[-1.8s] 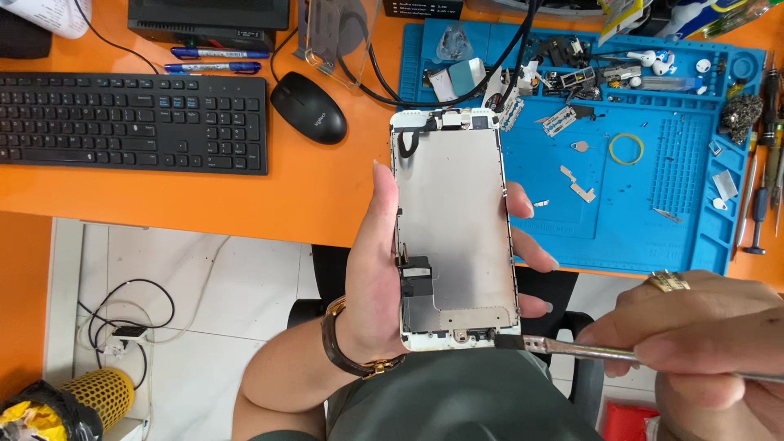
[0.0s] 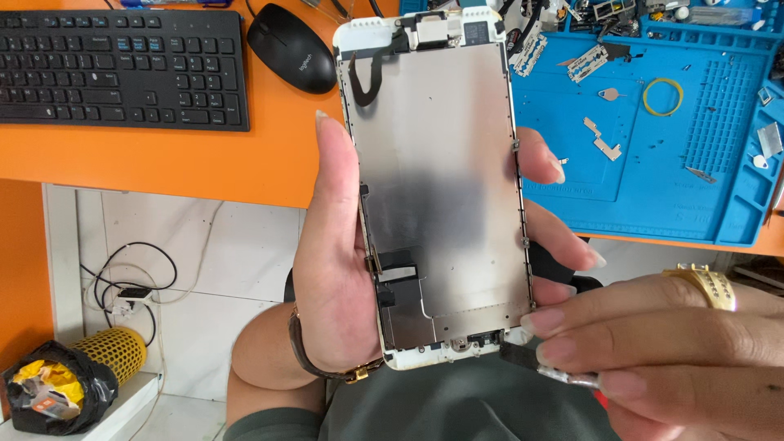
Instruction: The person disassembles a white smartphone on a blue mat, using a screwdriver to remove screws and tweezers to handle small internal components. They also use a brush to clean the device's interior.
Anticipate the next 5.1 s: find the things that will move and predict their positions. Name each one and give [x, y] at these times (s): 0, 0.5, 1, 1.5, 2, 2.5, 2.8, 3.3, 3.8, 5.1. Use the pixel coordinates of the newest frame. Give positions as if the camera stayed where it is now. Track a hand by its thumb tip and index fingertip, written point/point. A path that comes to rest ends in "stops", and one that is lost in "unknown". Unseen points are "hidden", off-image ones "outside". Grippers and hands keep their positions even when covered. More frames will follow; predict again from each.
white smartphone screen assembly: [435, 190] [443, 190] [445, 190] [441, 193] [442, 200] [463, 198] [467, 204] [465, 202] [466, 198] [442, 154]
thin metal-handled brush: hidden hidden [577, 378] [567, 371] [561, 371] [557, 367] [555, 365] [553, 366] [563, 372] [627, 368]
left hand: [325, 130]/[446, 148] [330, 119]/[548, 181] [331, 118]/[548, 174] [335, 127]/[539, 185] [338, 129]/[539, 194] [360, 142]/[460, 116] [381, 135]/[535, 176] [367, 144]/[476, 131] [351, 182]/[375, 140] [349, 184]/[524, 135]

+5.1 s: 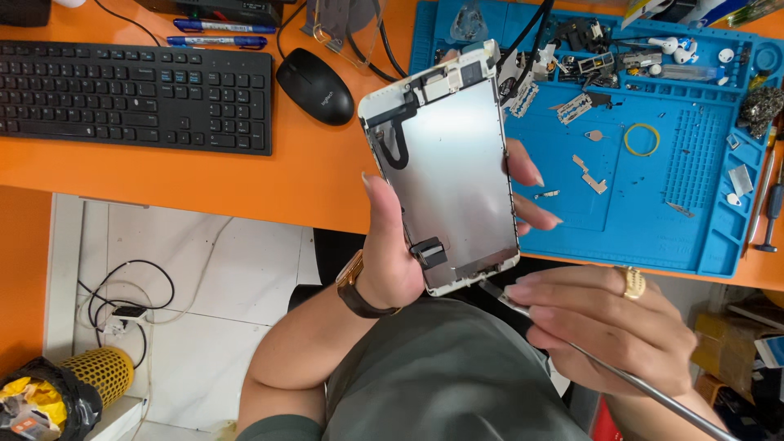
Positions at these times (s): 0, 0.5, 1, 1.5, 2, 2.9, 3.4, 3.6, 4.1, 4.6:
white smartphone screen assembly: [446, 172] [447, 174] [434, 169] [433, 196] [434, 191] [413, 168] [384, 238] [408, 264] [428, 349] [365, 274]
thin metal-handled brush: [606, 365] [547, 344] [547, 303] [551, 303] [557, 306] [592, 248] outside hidden hidden hidden
dark blue precision screwdriver: [774, 206] [774, 206] [774, 206] [774, 206] [774, 206] [774, 206] [774, 206] [769, 217] [754, 253] [732, 304]
left hand: [368, 192]/[514, 160] [392, 190]/[488, 147] [378, 189]/[469, 137] [382, 256]/[425, 143] [384, 250]/[419, 132] [351, 167]/[450, 146] [345, 215]/[393, 177] [374, 247]/[420, 196] [418, 347]/[438, 296] [354, 276]/[358, 263]
right hand: [524, 331]/[536, 317] [483, 298]/[493, 288] [540, 272]/[526, 268] [503, 243]/[510, 245] [505, 250]/[513, 254] [558, 260]/[540, 236] outside outside [750, 221]/[758, 248] [752, 329]/[758, 334]

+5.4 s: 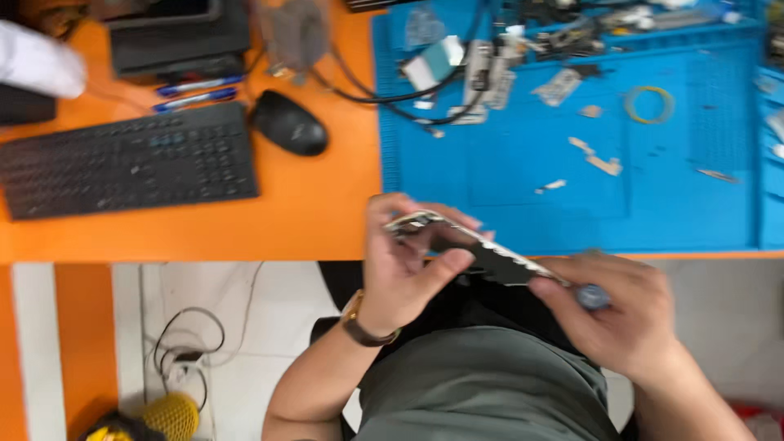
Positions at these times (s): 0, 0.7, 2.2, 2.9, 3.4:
white smartphone screen assembly: [475, 249] [453, 238] [459, 247] [450, 242] [441, 242]
dark blue precision screwdriver: [592, 295] [589, 245] [507, 277] [493, 250] hidden
left hand: [462, 261]/[423, 222] [432, 247]/[428, 235] [434, 250]/[436, 236] [436, 252]/[444, 239] [429, 251]/[435, 241]
right hand: [537, 284]/[534, 270] [549, 229]/[529, 232] [483, 283]/[478, 259] [470, 273]/[469, 240] [468, 279]/[482, 295]

